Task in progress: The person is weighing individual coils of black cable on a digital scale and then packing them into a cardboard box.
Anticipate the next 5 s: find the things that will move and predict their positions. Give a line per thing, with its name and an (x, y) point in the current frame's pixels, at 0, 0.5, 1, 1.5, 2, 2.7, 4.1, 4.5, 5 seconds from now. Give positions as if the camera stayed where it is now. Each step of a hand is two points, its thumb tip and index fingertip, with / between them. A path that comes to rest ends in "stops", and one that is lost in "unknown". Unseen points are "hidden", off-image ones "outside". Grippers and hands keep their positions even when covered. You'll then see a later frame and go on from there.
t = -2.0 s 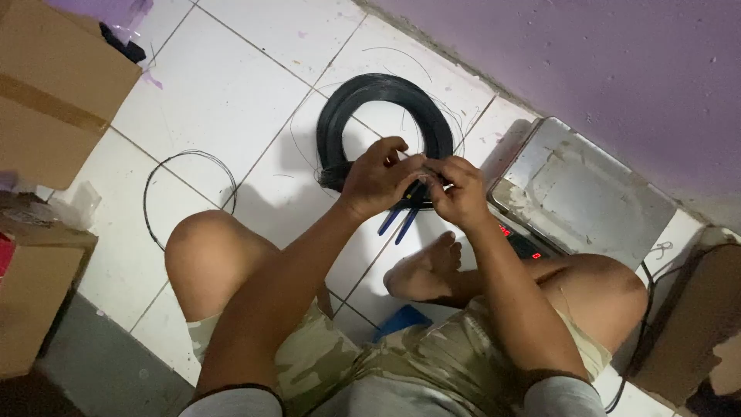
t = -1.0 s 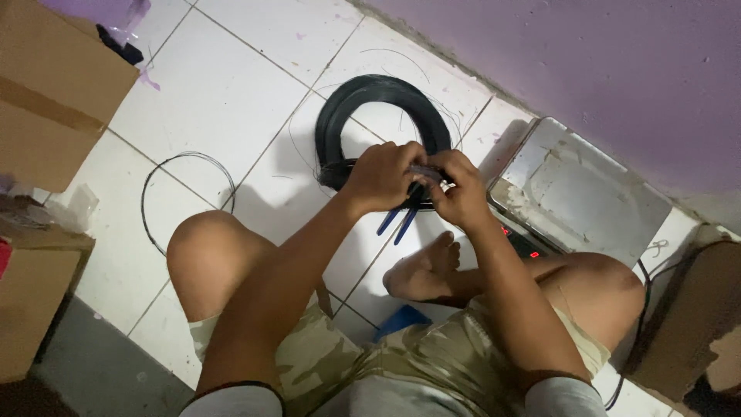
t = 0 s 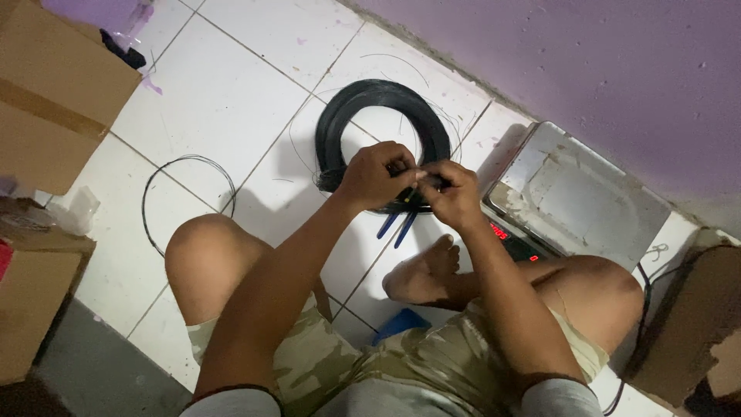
thin black cable coil: (394, 185) (394, 185) (392, 174) (388, 185) (399, 175) (535, 204) (585, 197) (570, 198) (570, 198)
left hand: (416, 174)/(414, 169) (412, 172)/(416, 165) (399, 169)/(395, 158) (404, 185)/(403, 169) (400, 169)/(397, 158) (534, 247)/(508, 227) (514, 269)/(540, 245) (544, 274)/(559, 251) (538, 271)/(542, 255)
right hand: (416, 180)/(419, 171) (415, 177)/(425, 163) (421, 178)/(439, 143) (411, 186)/(420, 173) (433, 206)/(430, 185) (536, 234)/(554, 239) (548, 280)/(565, 265) (549, 277)/(564, 262) (559, 267)/(554, 265)

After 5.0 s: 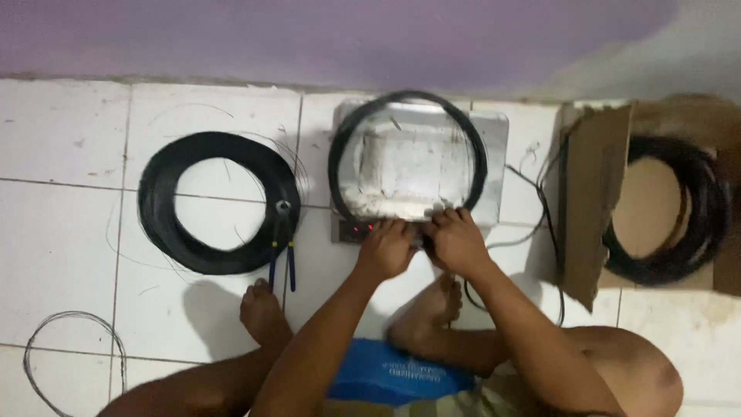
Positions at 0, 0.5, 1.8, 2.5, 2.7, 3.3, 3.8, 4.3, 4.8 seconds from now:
thin black cable coil: (408, 162) (411, 165) (414, 190) (428, 185) (453, 177) outside outside outside outside
left hand: (415, 250)/(412, 232) (427, 267)/(428, 230) (406, 263)/(398, 255) (416, 259)/(415, 247) (433, 259)/(438, 235) (665, 276)/(665, 269) (691, 259)/(695, 256) (740, 260)/(737, 258) outside/(740, 275)
right hand: (429, 238)/(428, 234) (441, 252)/(439, 230) (414, 262)/(418, 253) (444, 261)/(441, 260) (462, 266)/(456, 260) (697, 297)/(684, 280) (729, 280)/(718, 271) outside outside

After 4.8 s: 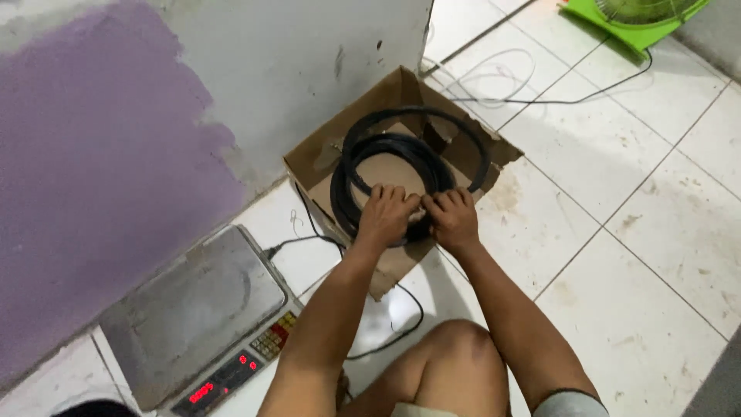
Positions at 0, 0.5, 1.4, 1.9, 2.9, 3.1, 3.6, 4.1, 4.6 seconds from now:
thin black cable coil: (415, 156) (410, 170) (391, 182) (392, 184) (391, 183) (391, 182) (389, 196) (389, 196) hidden
left hand: (417, 206)/(412, 203) (406, 209)/(407, 208) (388, 233)/(392, 229) (378, 240)/(385, 234) (395, 239)/(393, 209) (390, 241)/(392, 209) (301, 282)/(292, 252) outside outside
right hand: (430, 212)/(422, 199) (427, 213)/(418, 203) (404, 231)/(396, 223) (402, 240)/(394, 225) (401, 238)/(399, 206) (393, 239)/(393, 212) (282, 290)/(269, 248) outside outside

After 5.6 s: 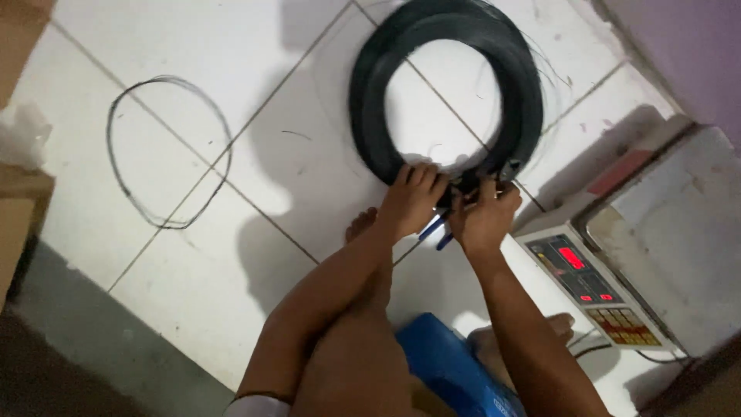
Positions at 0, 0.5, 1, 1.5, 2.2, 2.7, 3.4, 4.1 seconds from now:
blue-handled pliers: (465, 208) (484, 220) (478, 234) (486, 240) stops
left hand: (435, 203)/(445, 177) (438, 205)/(455, 185) (434, 203)/(432, 201) (446, 205)/(440, 201) (419, 203)/(420, 187) (410, 196)/(408, 188) (406, 165)/(404, 168) (418, 214)/(405, 204)
right hand: (461, 193)/(478, 186) (490, 203)/(519, 185) (492, 222)/(498, 219) (476, 207)/(515, 185) (485, 209)/(478, 198) (478, 218)/(476, 200) (485, 199)/(491, 186) (487, 204)/(489, 206)

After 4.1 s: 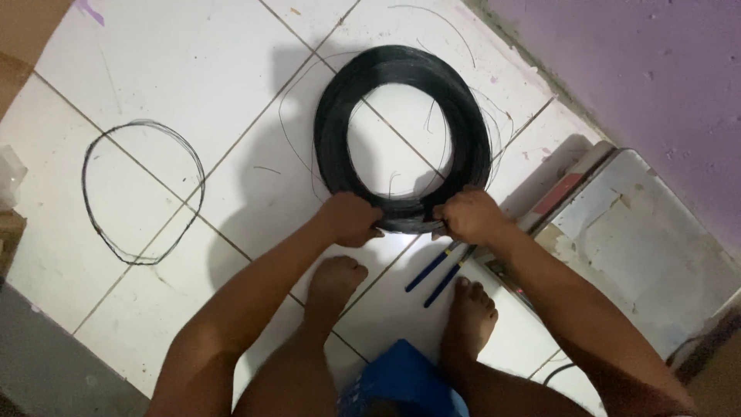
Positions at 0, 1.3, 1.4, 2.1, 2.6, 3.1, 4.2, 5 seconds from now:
left hand: (381, 236)/(370, 228) (395, 219)/(390, 222) (394, 222)/(390, 224) (389, 222)/(403, 202) (411, 244)/(405, 215) (396, 219)/(391, 223) (415, 199)/(401, 184) (399, 224)/(389, 212)
right hand: (446, 225)/(449, 227) (413, 242)/(415, 226) (411, 245)/(414, 226) (416, 242)/(420, 215) (434, 221)/(442, 218) (428, 229)/(437, 217) (448, 190)/(470, 186) (428, 213)/(436, 208)

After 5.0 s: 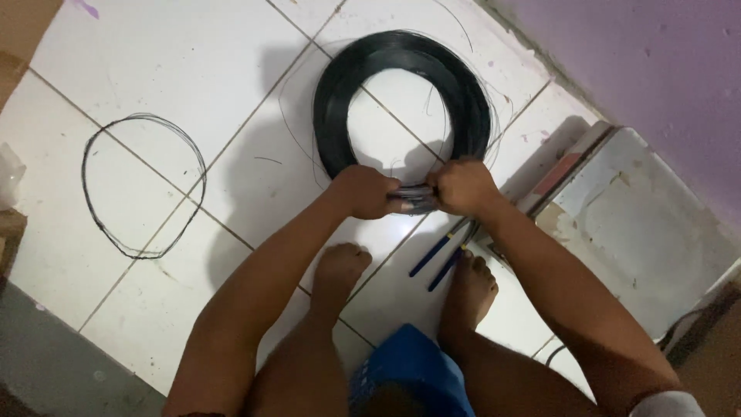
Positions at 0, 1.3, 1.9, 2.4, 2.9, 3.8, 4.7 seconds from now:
left hand: (405, 209)/(395, 198) (383, 206)/(378, 211) (404, 205)/(401, 192) (386, 214)/(392, 196) (382, 215)/(392, 203) (394, 198)/(395, 185) (412, 202)/(403, 198)
right hand: (433, 198)/(441, 192) (423, 209)/(443, 201) (441, 202)/(462, 196) (436, 203)/(453, 195) (435, 209)/(449, 205) (453, 189)/(460, 182) (435, 198)/(441, 193)

